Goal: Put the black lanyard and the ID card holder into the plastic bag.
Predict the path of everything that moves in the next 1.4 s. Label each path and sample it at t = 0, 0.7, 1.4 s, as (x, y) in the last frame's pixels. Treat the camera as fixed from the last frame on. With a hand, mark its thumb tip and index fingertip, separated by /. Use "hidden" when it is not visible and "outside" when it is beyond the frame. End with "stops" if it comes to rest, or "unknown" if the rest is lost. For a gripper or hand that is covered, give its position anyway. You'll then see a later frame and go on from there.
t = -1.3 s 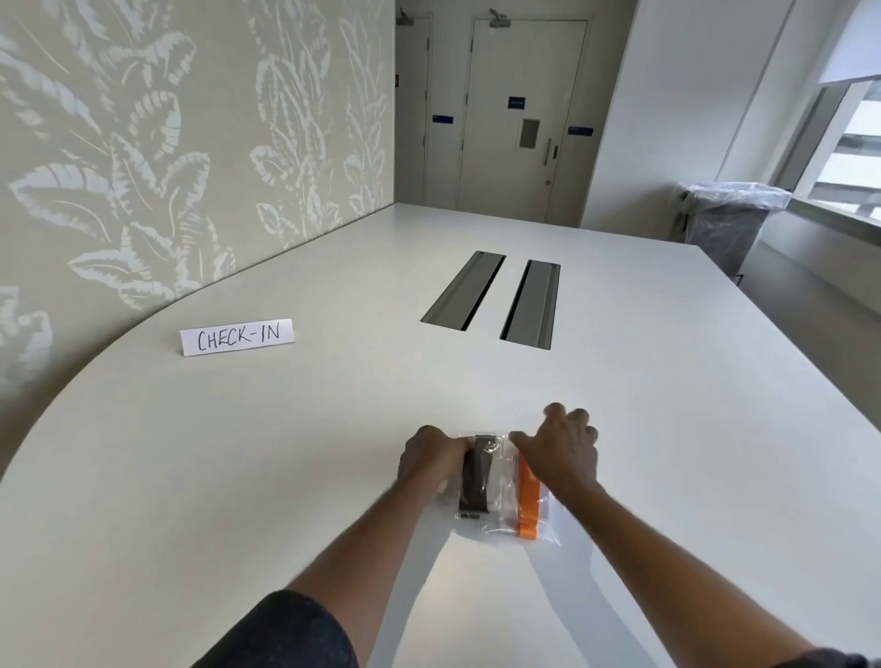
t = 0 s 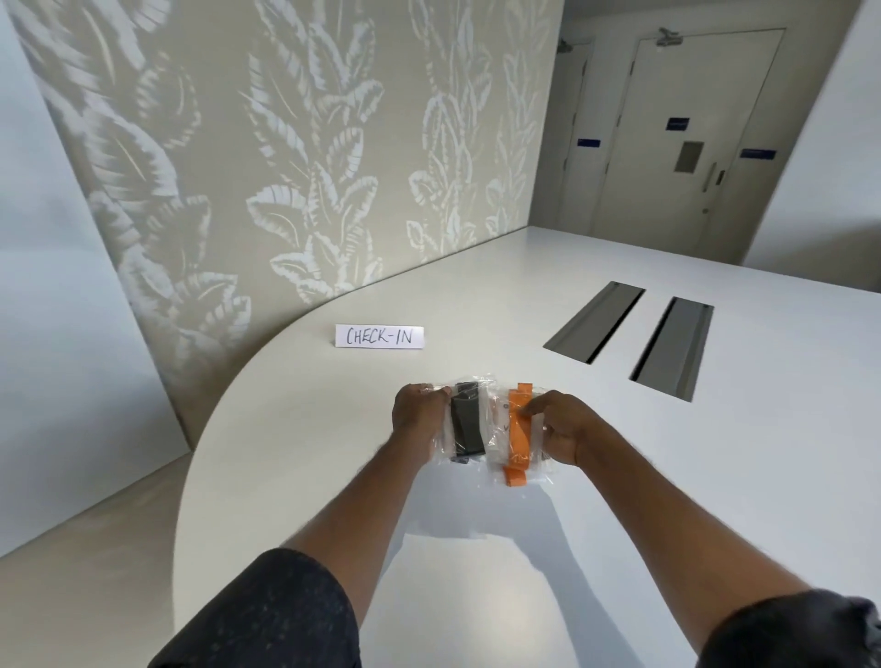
clear plastic bag with black lanyard: (467, 421) (359, 369) (371, 366)
clear plastic bag with orange lanyard: (519, 432) (400, 370) (407, 367)
left hand: (450, 390)/(444, 398) (351, 345)/(345, 350) (358, 340)/(350, 343)
right hand: (522, 420)/(517, 407) (398, 362)/(397, 352) (400, 357)/(411, 358)

